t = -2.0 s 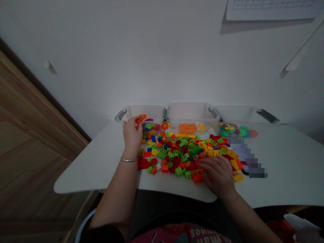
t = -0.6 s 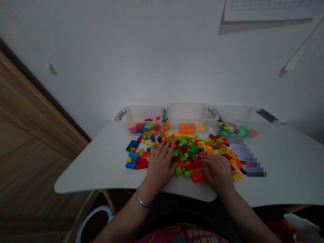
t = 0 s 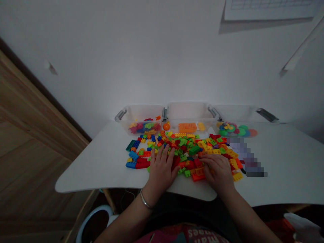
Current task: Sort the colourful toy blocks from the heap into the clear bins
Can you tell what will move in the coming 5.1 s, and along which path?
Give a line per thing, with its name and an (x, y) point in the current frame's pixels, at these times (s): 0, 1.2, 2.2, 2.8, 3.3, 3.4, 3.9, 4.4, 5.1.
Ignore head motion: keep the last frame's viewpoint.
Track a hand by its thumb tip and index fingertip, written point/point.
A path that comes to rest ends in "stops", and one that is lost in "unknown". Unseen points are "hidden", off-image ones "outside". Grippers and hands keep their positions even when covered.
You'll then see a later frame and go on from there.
long dark green brick: (195, 150) (193, 150) (212, 136) (211, 113) (204, 132) stops
left hand: (179, 165)/(175, 150) (177, 163)/(175, 153) (176, 164)/(175, 153) (176, 165)/(176, 153) (176, 167)/(176, 156) stops
right hand: (205, 163)/(200, 161) (199, 152)/(193, 147) (216, 141)/(215, 137) (216, 113)/(214, 111) (207, 117)/(206, 121) (206, 119)/(205, 120) (206, 146)/(207, 144) (209, 150)/(210, 150) (213, 144)/(212, 145)

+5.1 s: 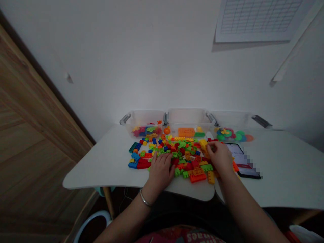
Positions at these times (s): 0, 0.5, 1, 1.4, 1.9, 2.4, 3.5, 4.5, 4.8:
wide yellow brick: (204, 144) (210, 121) (199, 129) stops
small lime green brick: hidden hidden hidden hidden hidden (195, 146) (203, 120) (200, 132) (200, 132)
right hand: (208, 145)/(208, 147) (213, 123)/(214, 121) (205, 122)/(201, 120) (204, 126)/(203, 119) (190, 150)/(190, 146) (192, 148)/(192, 146) (205, 122)/(205, 120) (191, 145)/(188, 143) (190, 146)/(188, 145)

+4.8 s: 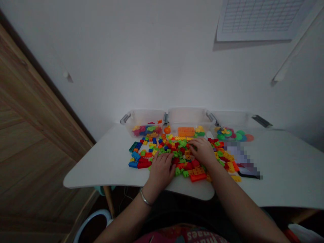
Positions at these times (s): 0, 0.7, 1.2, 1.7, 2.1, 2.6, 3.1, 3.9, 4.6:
square lime green brick: (184, 144) (184, 144) (185, 143) (188, 139) (204, 122) (203, 121) (199, 129) stops
right hand: (191, 146)/(188, 145) (187, 145)/(185, 142) (188, 145)/(187, 145) (193, 141)/(191, 141) (206, 126)/(205, 126) (208, 121)/(207, 122) (205, 122)/(205, 122) (184, 141)/(183, 138) (193, 139)/(194, 139)

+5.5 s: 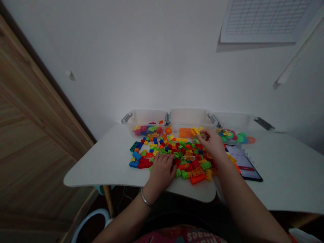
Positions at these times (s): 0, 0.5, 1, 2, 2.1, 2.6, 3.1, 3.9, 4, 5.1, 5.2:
short yellow brick: (195, 132) (205, 119) (199, 130) (199, 130) (199, 130) (199, 130) (199, 130) hidden hidden hidden hidden
small lime green brick: hidden hidden hidden (197, 140) (197, 140) (194, 141) (194, 140) (204, 128) (207, 124) (203, 133) hidden
right hand: (198, 136)/(200, 134) (206, 123)/(208, 123) (208, 123)/(208, 123) (197, 141)/(199, 140) (198, 142)/(199, 140) (195, 141)/(196, 139) (196, 142)/(196, 140) (204, 130)/(207, 131) (207, 127)/(210, 128) (207, 126)/(206, 125) (204, 129)/(203, 129)

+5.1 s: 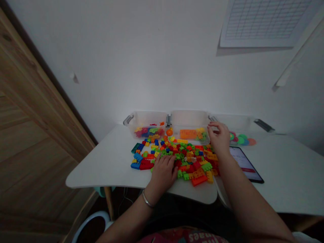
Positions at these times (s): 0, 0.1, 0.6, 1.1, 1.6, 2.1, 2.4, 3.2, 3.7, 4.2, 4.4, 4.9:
long yellow brick: (183, 141) (183, 141) (183, 141) (183, 141) (183, 141) (184, 141) (185, 142) (185, 142) (184, 138) (187, 131) (202, 120) (203, 120)
right hand: (208, 127)/(208, 127) (205, 131)/(204, 131) (188, 142)/(183, 140) (183, 142)/(176, 138) (187, 139)/(188, 141) (190, 140)/(190, 141) (190, 139)/(190, 141) (191, 142)/(191, 142) (191, 140)/(190, 140) (195, 134)/(193, 132) (208, 122)/(207, 122) (207, 126)/(206, 123)

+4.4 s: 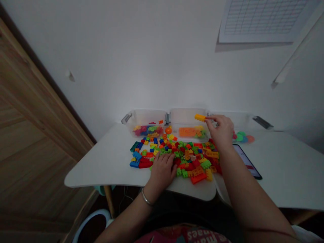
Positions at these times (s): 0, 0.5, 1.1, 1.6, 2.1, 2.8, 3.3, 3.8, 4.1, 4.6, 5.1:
long yellow brick: (200, 117) (201, 117) (200, 124) (199, 130) (199, 130) (199, 130) hidden hidden hidden hidden hidden
small red-orange brick: hidden hidden hidden hidden (178, 139) (178, 139) (198, 114) (201, 122) (198, 133) stops
right hand: (207, 120)/(206, 119) (205, 123)/(204, 121) (192, 131)/(189, 129) (175, 141)/(173, 139) (177, 140)/(178, 138) (177, 138)/(179, 138) (199, 118)/(198, 117) (205, 123)/(204, 125) (205, 124)/(201, 123) (205, 142)/(200, 142) (204, 152)/(201, 150)

